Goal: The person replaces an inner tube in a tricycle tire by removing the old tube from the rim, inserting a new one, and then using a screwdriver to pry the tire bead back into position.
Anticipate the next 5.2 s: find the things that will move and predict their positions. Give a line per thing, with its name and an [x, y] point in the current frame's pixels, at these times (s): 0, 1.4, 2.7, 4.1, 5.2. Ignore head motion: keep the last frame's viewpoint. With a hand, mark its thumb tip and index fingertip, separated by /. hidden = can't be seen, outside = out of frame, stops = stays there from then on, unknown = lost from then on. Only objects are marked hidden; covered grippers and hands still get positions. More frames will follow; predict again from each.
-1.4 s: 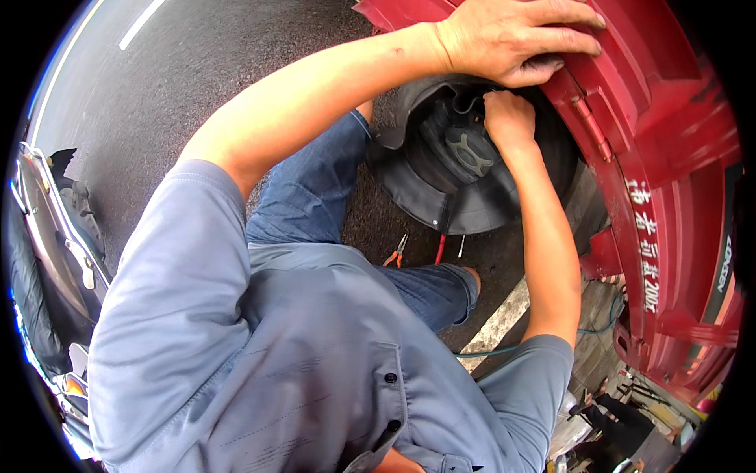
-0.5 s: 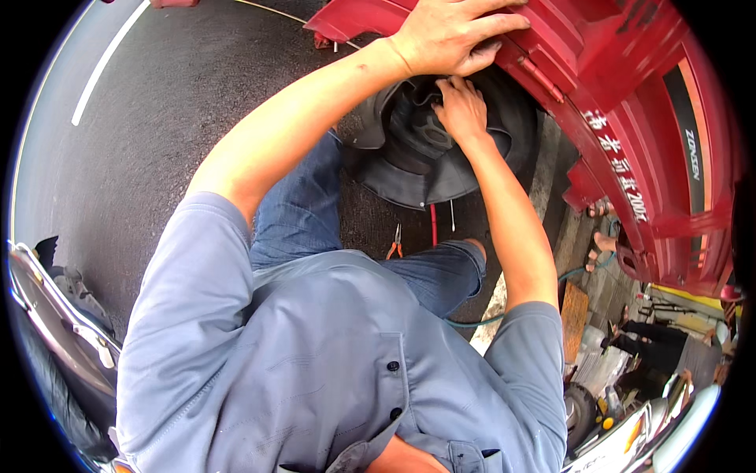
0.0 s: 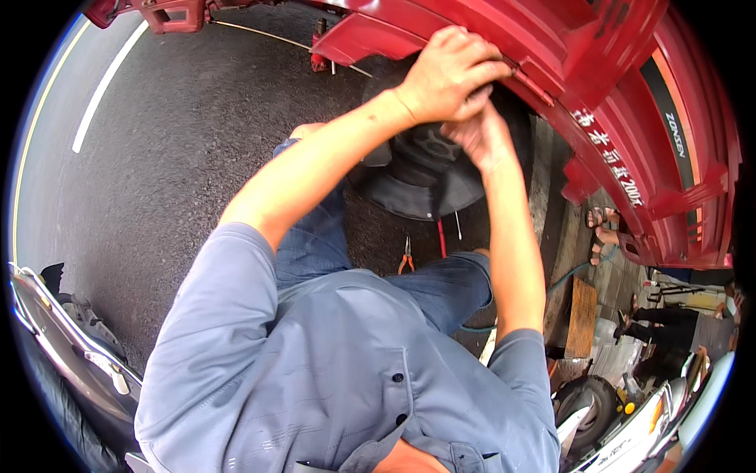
black rubber inner tube: [423, 183] [423, 158] [431, 156] [453, 199] [453, 199]
long green-handled screwdriver: hidden [459, 151] [501, 304] stops
left hand: [485, 86]/[507, 71] [460, 89]/[449, 65] [434, 64]/[430, 51] [451, 115]/[468, 62] [456, 85]/[458, 101]
right hand: [475, 90]/[451, 92] [461, 168]/[453, 167] [491, 153]/[485, 160] [512, 167]/[495, 142] [507, 172]/[484, 153]

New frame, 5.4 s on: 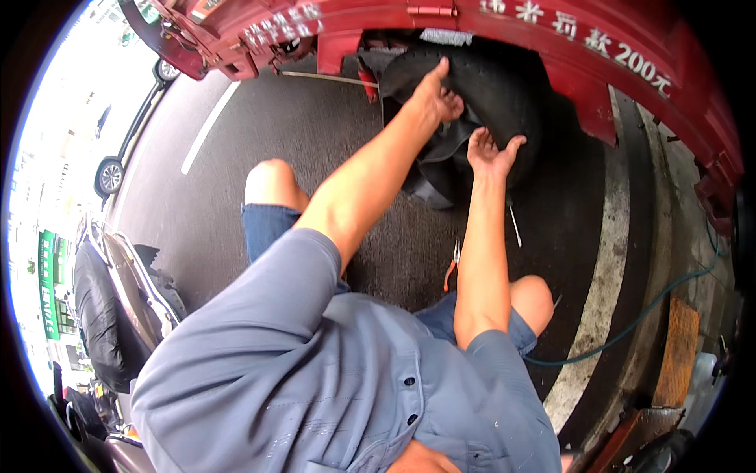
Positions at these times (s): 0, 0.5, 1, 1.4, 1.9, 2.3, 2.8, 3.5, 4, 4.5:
black rubber inner tube: [437, 156] [437, 156] [437, 156] [430, 145] [456, 154] [460, 146] [455, 136] [466, 134] [462, 138] [466, 144]
black treaded tire on metal rim: [463, 118] [456, 126] [451, 116] [450, 116] [464, 120] [458, 124] [458, 120] [457, 119] [469, 131] [471, 136]
left hand: [444, 59]/[455, 82] [443, 85]/[462, 103] [409, 84]/[447, 96] [418, 95]/[442, 105] [419, 98]/[409, 51] [404, 97]/[401, 69] [398, 151]/[411, 137] [397, 162]/[410, 141] [409, 162]/[408, 150] [405, 178]/[409, 167]
right hand: [529, 139]/[497, 127] [539, 146]/[508, 129] [503, 139]/[493, 139] [481, 115]/[473, 105] [481, 103]/[467, 82] [415, 113]/[442, 103] [426, 109]/[440, 97] [416, 97]/[417, 95] [410, 114]/[410, 112] [417, 129]/[415, 127]

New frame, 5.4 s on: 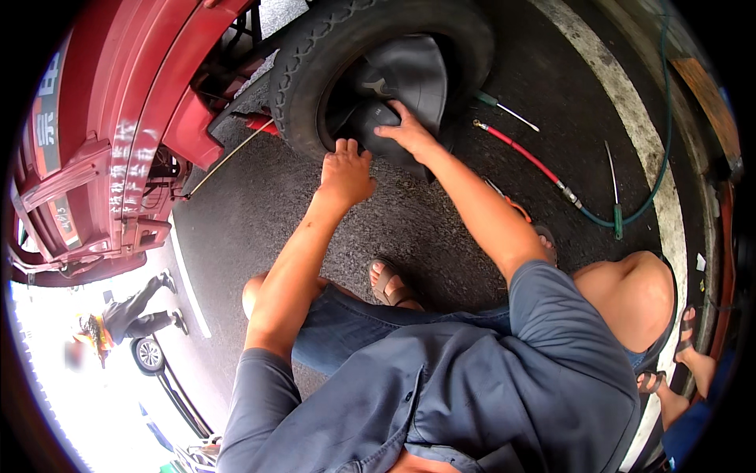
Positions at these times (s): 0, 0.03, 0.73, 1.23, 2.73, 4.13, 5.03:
black rubber inner tube: [408, 92] [406, 92] [411, 92] [405, 92] [419, 91] [412, 96] [456, 77]
black treaded tire on metal rim: [380, 80] [381, 80] [382, 84] [379, 84] [378, 81] [377, 82] [401, 70]
left hand: [371, 184]/[361, 159] [371, 184]/[361, 160] [372, 187]/[361, 165] [373, 192]/[359, 169] [375, 162]/[363, 131] [364, 164]/[356, 153] [420, 143]/[400, 131]
right hand: [376, 131]/[383, 105] [375, 133]/[378, 109] [364, 123]/[359, 101] [348, 141]/[329, 138] [421, 128]/[423, 128] [388, 143]/[398, 125] [477, 116]/[477, 102]

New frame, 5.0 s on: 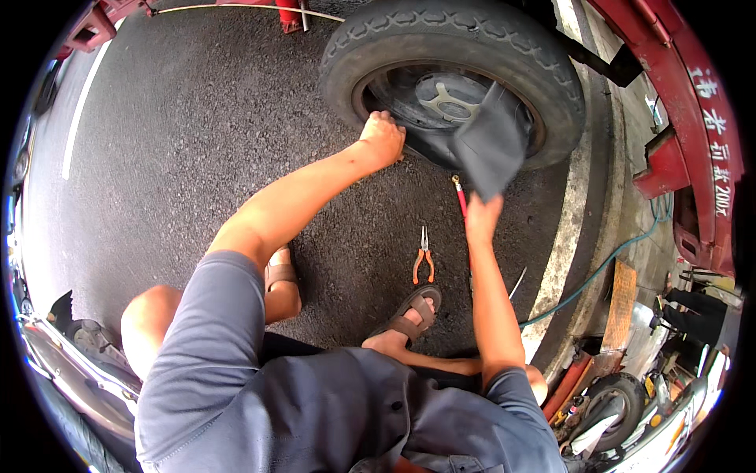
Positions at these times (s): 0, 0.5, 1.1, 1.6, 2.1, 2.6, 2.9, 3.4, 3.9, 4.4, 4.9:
black rubber inner tube: [487, 142] [483, 130] [485, 136] [489, 132] [496, 141] [500, 143] [510, 130] [501, 147] [514, 141] [522, 145] [531, 143]
black treaded tire on metal rim: [451, 89] [455, 89] [455, 90] [451, 84] [448, 80] [440, 86] [440, 92] [439, 88] [425, 86] [457, 96] [462, 99]
left hand: [402, 153]/[395, 127] [405, 154]/[400, 127] [421, 149]/[398, 141] [467, 116]/[463, 100] [504, 92]/[514, 85] [510, 108]/[491, 74] [535, 137]/[519, 103] [537, 105]/[548, 101] [527, 98]/[541, 103] [452, 155]/[448, 150] [468, 167]/[462, 138]
right hand: [473, 185]/[482, 175] [429, 155]/[433, 134] [429, 142]/[433, 132] [511, 182]/[530, 181] [534, 135]/[584, 128] [524, 146]/[578, 141] [525, 145]/[578, 144] [533, 147]/[580, 140] [493, 185]/[475, 152] [493, 155]/[499, 156] [491, 149]/[494, 143]

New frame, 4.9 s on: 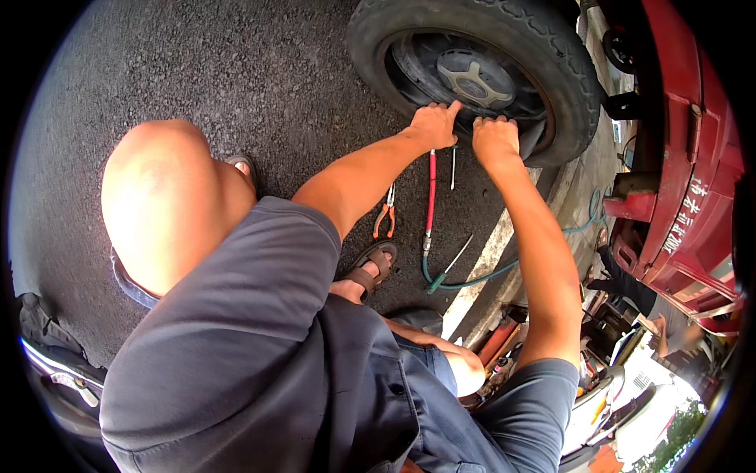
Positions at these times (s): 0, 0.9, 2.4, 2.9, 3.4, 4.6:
black rubber inner tube: [520, 136] [524, 143] [531, 143] [497, 135] hidden hidden
left hand: [452, 138]/[453, 109] [434, 146]/[442, 115] [464, 157]/[468, 133] [478, 150]/[478, 139] [491, 157]/[490, 136] [520, 139]/[516, 123]
right hand: [483, 130]/[485, 124] [488, 149]/[486, 145] [505, 158]/[510, 150] [500, 145]/[502, 149] [506, 134]/[509, 129] [527, 144]/[533, 137]

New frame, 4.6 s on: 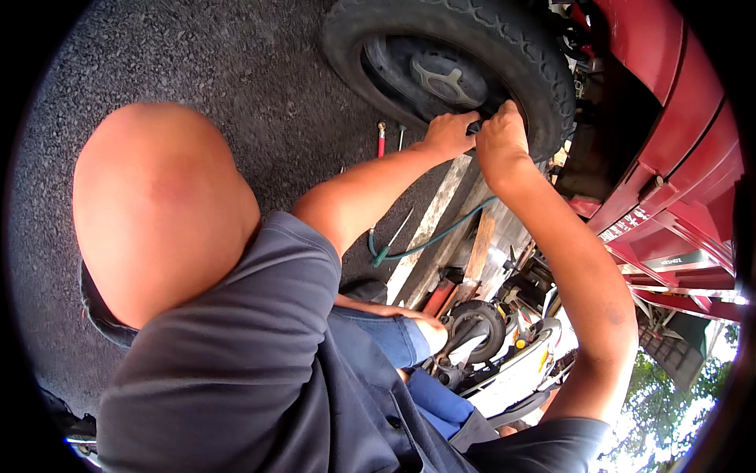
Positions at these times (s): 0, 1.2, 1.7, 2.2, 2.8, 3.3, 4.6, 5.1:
black treaded tire on metal rim: [449, 77] [454, 75] [456, 82] [452, 80] [448, 76] [514, 122] [486, 102] [484, 98]
long green-handled screwdriver: [392, 239] [392, 239] [392, 239] [392, 239] [392, 239] hidden [419, 226] [470, 186]
left hand: [478, 136]/[474, 119] [501, 155]/[495, 144] [500, 186]/[504, 146] [460, 152]/[463, 129] [456, 134]/[453, 124] [517, 104]/[576, 58] [521, 72]/[556, 27] [516, 74]/[548, 20]
right hand: [490, 149]/[494, 140] [490, 148]/[499, 137] [526, 169]/[531, 160] [472, 163]/[479, 149] [451, 154]/[462, 135] [544, 133]/[565, 127] [400, 214]/[398, 222] [433, 166]/[425, 168]

